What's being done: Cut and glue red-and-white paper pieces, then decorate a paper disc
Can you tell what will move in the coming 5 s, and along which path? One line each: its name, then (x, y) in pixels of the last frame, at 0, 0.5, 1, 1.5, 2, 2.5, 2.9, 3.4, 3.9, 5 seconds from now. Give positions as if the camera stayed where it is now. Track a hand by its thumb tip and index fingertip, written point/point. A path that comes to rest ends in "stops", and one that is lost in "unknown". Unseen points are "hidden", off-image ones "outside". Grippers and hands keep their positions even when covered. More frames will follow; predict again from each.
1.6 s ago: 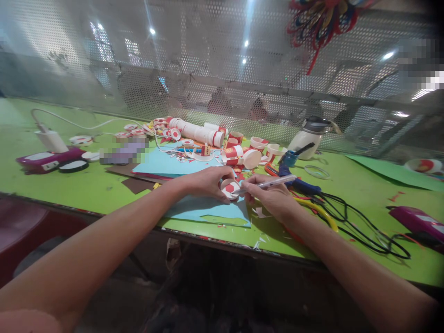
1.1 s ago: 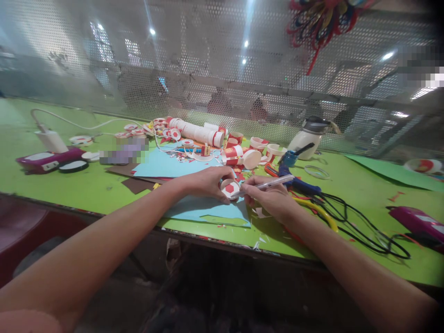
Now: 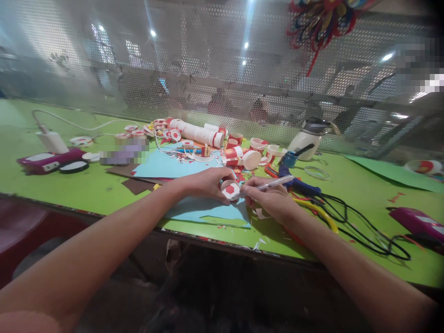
red-and-white paper disc: (230, 190) (231, 190) (231, 190) (231, 190) (231, 190) (231, 190) (232, 191) (238, 195) (240, 184) (239, 179)
white marker pen: (266, 185) (268, 184) (267, 185) (267, 185) (268, 185) (267, 185) (271, 183) (270, 185) (275, 181) (276, 182)
left hand: (230, 204)/(234, 188) (231, 205)/(235, 188) (231, 205)/(236, 188) (232, 205)/(235, 188) (232, 205)/(235, 188) (231, 205)/(235, 189) (230, 204)/(237, 187) (232, 206)/(248, 189) (236, 198)/(244, 177) (240, 190)/(246, 169)
right hand: (239, 187)/(244, 196) (240, 185)/(244, 195) (240, 187)/(243, 196) (240, 185)/(244, 195) (240, 186)/(245, 195) (239, 187)/(244, 196) (246, 178)/(246, 188) (243, 184)/(242, 183) (248, 180)/(249, 177) (246, 182)/(254, 180)

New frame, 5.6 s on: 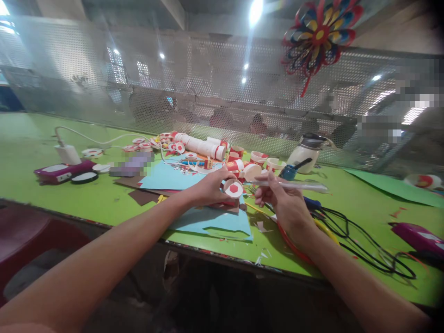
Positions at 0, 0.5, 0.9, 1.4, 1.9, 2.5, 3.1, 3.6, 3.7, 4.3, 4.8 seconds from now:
red-and-white paper disc: (234, 189) (234, 196) stops
white marker pen: (286, 185) (270, 191) (268, 192) stops
left hand: (236, 199)/(238, 184) (237, 210)/(240, 190) (237, 210)/(242, 190) (237, 211)/(240, 192) stops
right hand: (268, 176)/(257, 180) (249, 189)/(249, 195) (247, 192)/(248, 197) (246, 193)/(247, 197) (246, 193)/(247, 198) (246, 193)/(246, 198) (245, 195)/(247, 201) (245, 195)/(248, 201) (247, 193)/(248, 199) (246, 195)/(247, 200) (244, 196)/(248, 204)

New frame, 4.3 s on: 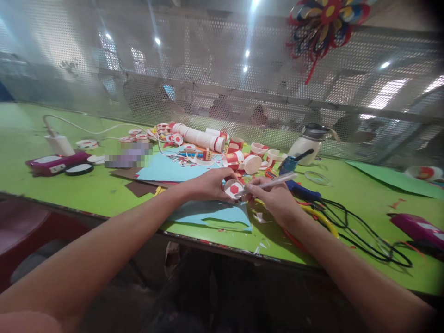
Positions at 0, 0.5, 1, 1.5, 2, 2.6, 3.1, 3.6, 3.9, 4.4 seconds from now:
white marker pen: (266, 185) (266, 186) (268, 183) (267, 184) (267, 185) (274, 188) (279, 183) (280, 184) (279, 177) (272, 183)
left hand: (235, 203)/(240, 186) (235, 204)/(239, 186) (235, 204)/(240, 186) (235, 203)/(239, 186) (235, 203)/(240, 186) (236, 205)/(251, 187) (242, 200)/(247, 178) (239, 198)/(244, 176) (238, 202)/(242, 182) (237, 201)/(241, 183)
right hand: (246, 186)/(247, 191) (244, 187)/(248, 195) (246, 184)/(246, 190) (245, 186)/(248, 194) (244, 186)/(248, 194) (247, 181)/(246, 183) (249, 181)/(254, 179) (256, 175)/(256, 172) (261, 172)/(254, 183) (248, 183)/(245, 188)

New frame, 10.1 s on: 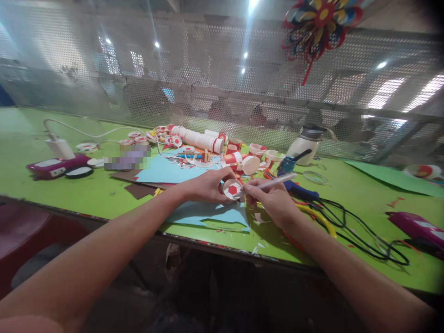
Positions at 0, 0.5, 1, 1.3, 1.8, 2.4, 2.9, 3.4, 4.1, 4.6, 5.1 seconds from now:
red-and-white paper disc: (232, 190) (232, 190) (233, 190) (237, 196) (239, 188) (241, 190) (238, 184) (235, 179) (234, 180) (238, 180) (238, 181)
white marker pen: (266, 185) (264, 186) (286, 177) (267, 187) (273, 183) (275, 184) (274, 183) (287, 177) (281, 180) (275, 185) (275, 185)
left hand: (232, 202)/(239, 186) (231, 202)/(238, 186) (231, 203)/(240, 185) (232, 206)/(248, 188) (238, 202)/(245, 181) (238, 203)/(248, 182) (239, 197)/(244, 176) (235, 192)/(237, 173) (236, 193)/(233, 175) (241, 194)/(236, 175) (240, 194)/(239, 174)
right hand: (243, 187)/(245, 196) (242, 188)/(244, 198) (259, 172)/(253, 176) (247, 181)/(245, 182) (246, 185)/(246, 182) (247, 182)/(249, 185) (250, 178)/(251, 179) (267, 166)/(256, 175) (259, 173)/(253, 176) (249, 177)/(246, 181) (249, 176)/(248, 182)

